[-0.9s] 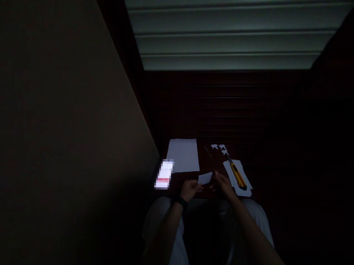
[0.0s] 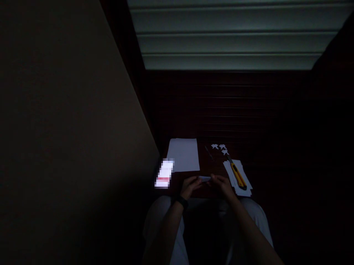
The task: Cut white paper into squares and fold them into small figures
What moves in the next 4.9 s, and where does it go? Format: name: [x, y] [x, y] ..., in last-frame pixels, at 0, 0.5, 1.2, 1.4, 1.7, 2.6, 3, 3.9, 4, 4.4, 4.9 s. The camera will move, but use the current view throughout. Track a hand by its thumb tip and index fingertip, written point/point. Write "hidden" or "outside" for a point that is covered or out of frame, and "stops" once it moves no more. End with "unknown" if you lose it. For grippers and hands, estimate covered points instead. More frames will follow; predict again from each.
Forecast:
left hand: [201, 180]/[203, 177] [200, 185]/[202, 175] [196, 177]/[196, 175] [196, 176]/[195, 175] [199, 179]/[198, 178] [203, 184]/[201, 179] stops
right hand: [213, 176]/[210, 179] [212, 179]/[210, 179] [211, 186]/[212, 171] [214, 189]/[212, 172] [211, 196]/[205, 184] [209, 194]/[205, 187] [210, 185]/[209, 191] [213, 178]/[214, 184] [213, 178]/[214, 184] [213, 177]/[213, 179] [209, 180]/[210, 179]

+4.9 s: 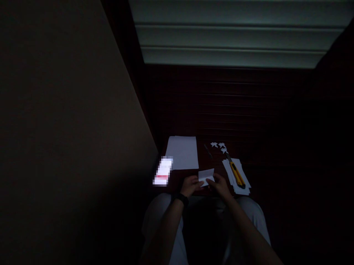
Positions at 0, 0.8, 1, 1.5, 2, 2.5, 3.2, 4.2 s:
small white paper piece: [206, 177] [207, 180] [207, 180] [207, 181] [207, 181] [206, 182] [203, 169] [204, 154]
left hand: [204, 182]/[202, 179] [203, 182]/[201, 182] [203, 182]/[201, 182] [203, 182]/[200, 183] [203, 182]/[202, 181] [203, 183]/[200, 183] [201, 167]/[201, 166] [201, 153]/[202, 153]
right hand: [208, 179]/[209, 178] [209, 180]/[208, 177] [209, 180]/[208, 178] [209, 180]/[208, 178] [208, 181]/[208, 178] [206, 183]/[206, 179] [205, 166]/[203, 165] [204, 154]/[204, 152]

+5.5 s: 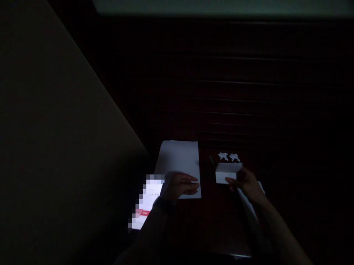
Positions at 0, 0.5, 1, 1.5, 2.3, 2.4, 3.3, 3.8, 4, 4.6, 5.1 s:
small white paper piece: [227, 173] [216, 182] [216, 184] [199, 167] [211, 180] [213, 178] [202, 168] [210, 183] [209, 185] [210, 187] [211, 188]
left hand: [202, 185]/[200, 182] [210, 183]/[209, 193] [211, 186]/[209, 196] [197, 174]/[196, 185] [210, 190]/[212, 194] [206, 188]/[208, 193] [202, 182]/[201, 190] [206, 183]/[207, 185] [204, 183]/[206, 185] [204, 181]/[206, 184] [203, 183]/[207, 180]
right hand: [226, 181]/[227, 172] [215, 188]/[215, 171] [217, 193]/[215, 174] [231, 184]/[230, 169] [216, 185]/[215, 172] [220, 183]/[221, 170] [231, 180]/[232, 166] [214, 184]/[211, 182] [215, 184]/[211, 187] [216, 184]/[210, 181] [218, 185]/[213, 179]

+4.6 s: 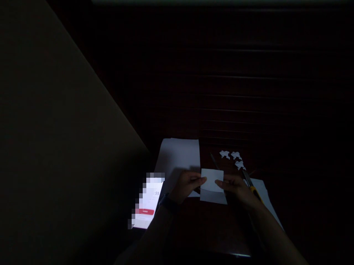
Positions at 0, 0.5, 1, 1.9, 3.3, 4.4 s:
left hand: [207, 179]/[208, 182] [206, 181]/[209, 178] [205, 177]/[207, 170] [205, 176]/[205, 175] [209, 178]/[210, 176] [210, 182]/[211, 180]
right hand: [219, 182]/[212, 179] [221, 183]/[216, 177] [221, 181]/[215, 178] [216, 178]/[214, 172] stops

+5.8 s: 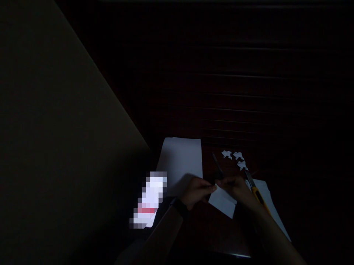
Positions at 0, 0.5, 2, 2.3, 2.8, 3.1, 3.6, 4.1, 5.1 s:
small white paper piece: [223, 200] [220, 197] [215, 195] [215, 197] [216, 181] [215, 181] [216, 181] [216, 182] [214, 190]
left hand: [217, 187]/[216, 193] [215, 185]/[215, 190] [211, 176]/[208, 185] [215, 182]/[215, 185] [213, 179]/[213, 178] [211, 179]/[212, 177] [211, 180]/[214, 177] [207, 176]/[212, 176] [212, 179]/[212, 178]
right hand: [219, 181]/[220, 189] [220, 184]/[221, 191] [223, 185]/[226, 194] [222, 183]/[221, 188] [221, 181]/[218, 176] [223, 181]/[218, 172] [224, 180]/[218, 173] [227, 180]/[221, 180] [216, 179]/[214, 178]

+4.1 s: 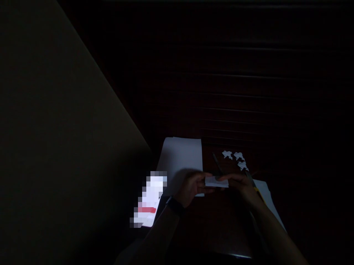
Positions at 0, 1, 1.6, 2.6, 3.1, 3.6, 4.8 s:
small white paper piece: [216, 182] [214, 190] [214, 193] [210, 181] [208, 189] [213, 184] [216, 200]
left hand: [207, 176]/[212, 176] [212, 179]/[213, 178] [213, 181]/[213, 180] [207, 174]/[207, 172] [211, 178]/[211, 180] [201, 173]/[202, 174] [210, 186]/[208, 194]
right hand: [227, 180]/[222, 180] [216, 179]/[214, 178] [217, 180]/[217, 186] [211, 186]/[211, 192] [207, 196]/[206, 199] [216, 179]/[210, 190] [213, 190]/[213, 201]

